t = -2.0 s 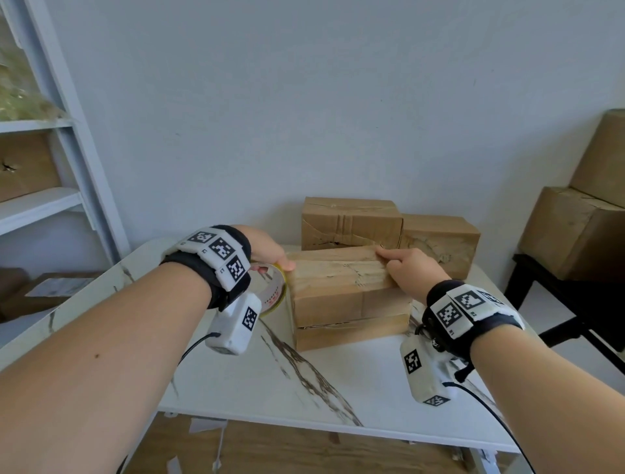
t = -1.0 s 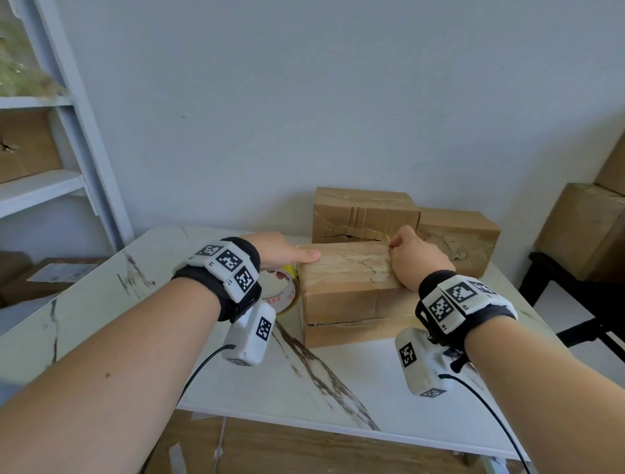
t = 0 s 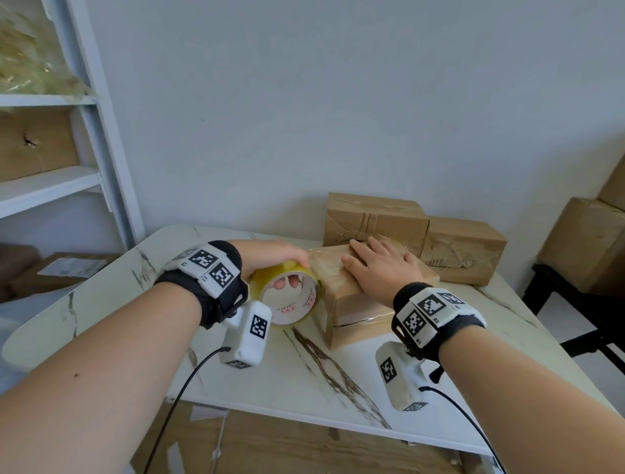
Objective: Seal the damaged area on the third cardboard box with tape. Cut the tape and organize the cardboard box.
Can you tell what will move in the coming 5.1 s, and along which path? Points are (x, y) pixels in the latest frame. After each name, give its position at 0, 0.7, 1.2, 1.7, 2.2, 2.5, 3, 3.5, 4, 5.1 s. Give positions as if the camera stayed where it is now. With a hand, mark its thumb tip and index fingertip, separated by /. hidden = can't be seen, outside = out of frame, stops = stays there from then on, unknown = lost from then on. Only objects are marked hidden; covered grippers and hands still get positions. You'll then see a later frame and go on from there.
yellow tape roll: (286, 293) (275, 306) (279, 309) (295, 307) (295, 307) (295, 307) (295, 307) (295, 307) hidden (280, 315)
black-handled scissors: hidden hidden hidden hidden (469, 338) (471, 345) (477, 351) (499, 310) (403, 268) (362, 292)
left hand: (310, 268)/(295, 285) (311, 286)/(287, 284) (316, 282)/(288, 295) (335, 240)/(328, 233) (467, 289)/(465, 278) (469, 319)/(468, 305) (459, 314)/(468, 304) (450, 263)/(454, 266) (340, 235)/(350, 232) (293, 271)/(322, 263)
right hand: (345, 254)/(349, 239) (346, 252)/(349, 238) (322, 282)/(344, 241) (373, 259)/(366, 247) (494, 296)/(485, 301) (486, 338)/(483, 341) (461, 356)/(491, 348) (498, 306)/(492, 307) (382, 272)/(394, 269) (340, 300)/(360, 303)

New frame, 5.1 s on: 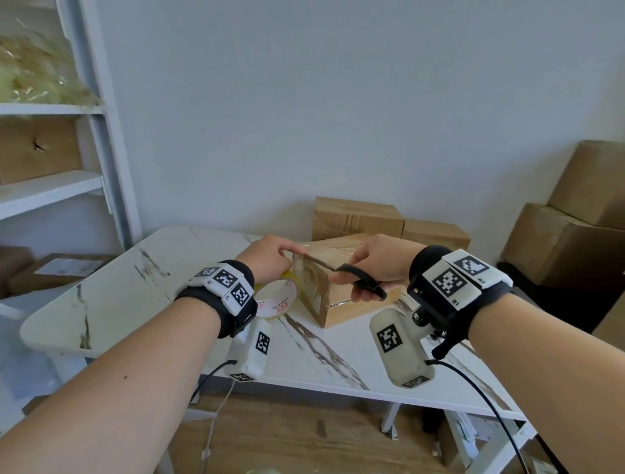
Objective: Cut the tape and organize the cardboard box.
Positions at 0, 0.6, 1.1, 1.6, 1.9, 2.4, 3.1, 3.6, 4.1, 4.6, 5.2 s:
taped brown cardboard box: (342, 279) (342, 279) (342, 279) (342, 279) (342, 279) (342, 279) (342, 279) (342, 279) (354, 279) (336, 252) (280, 179)
yellow tape roll: (274, 295) (276, 298) (276, 297) (276, 297) (276, 296) (276, 298) (271, 282) (274, 299) (253, 301) stops
black-handled scissors: (344, 273) (338, 285) (338, 284) (336, 282) (324, 280) (329, 282) (394, 246) (425, 298) hidden hidden (417, 310)
left hand: (285, 262)/(310, 254) (286, 266)/(307, 254) (292, 268)/(307, 253) (292, 270)/(307, 254) (290, 268)/(306, 252) (293, 271)/(307, 251) (277, 261)/(293, 243) (281, 261)/(281, 266) (319, 253)/(307, 264) (284, 236)/(288, 231) (227, 166)/(227, 145)
right hand: (325, 279)/(342, 284) (312, 281)/(338, 305) (313, 275)/(340, 300) (311, 270)/(336, 295) (298, 270)/(321, 293) (305, 277)/(327, 293) (383, 243)/(391, 252) (420, 290)/(434, 302) (386, 253)/(393, 271) (377, 257)/(382, 233) (316, 198)/(334, 140)

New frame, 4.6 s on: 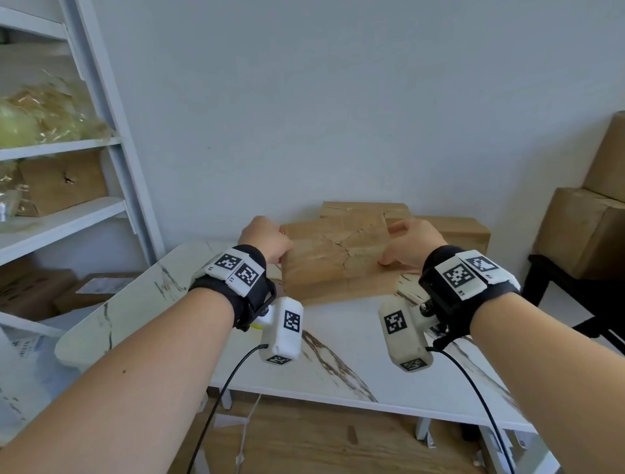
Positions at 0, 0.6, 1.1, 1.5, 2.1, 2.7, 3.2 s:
taped brown cardboard box: (339, 258) (278, 190) (249, 190) (269, 230) (279, 233) stops
yellow tape roll: (262, 321) (262, 321) (262, 321) (262, 321) (262, 321) (278, 303) (249, 284)
black-handled scissors: hidden (431, 314) (431, 314) (431, 314) (431, 314) (433, 307) (319, 282)
left hand: (285, 246)/(289, 241) (224, 182)/(223, 162) (205, 196)/(200, 182) (226, 235)/(226, 221) (247, 222)/(248, 212) (256, 294)/(261, 295) (225, 281)/(228, 283)
right hand: (381, 261)/(387, 235) (313, 206)/(327, 146) (290, 195)/(279, 166) (307, 218)/(291, 207) (366, 207)/(351, 207) (430, 322)/(447, 314) (321, 283)/(327, 282)

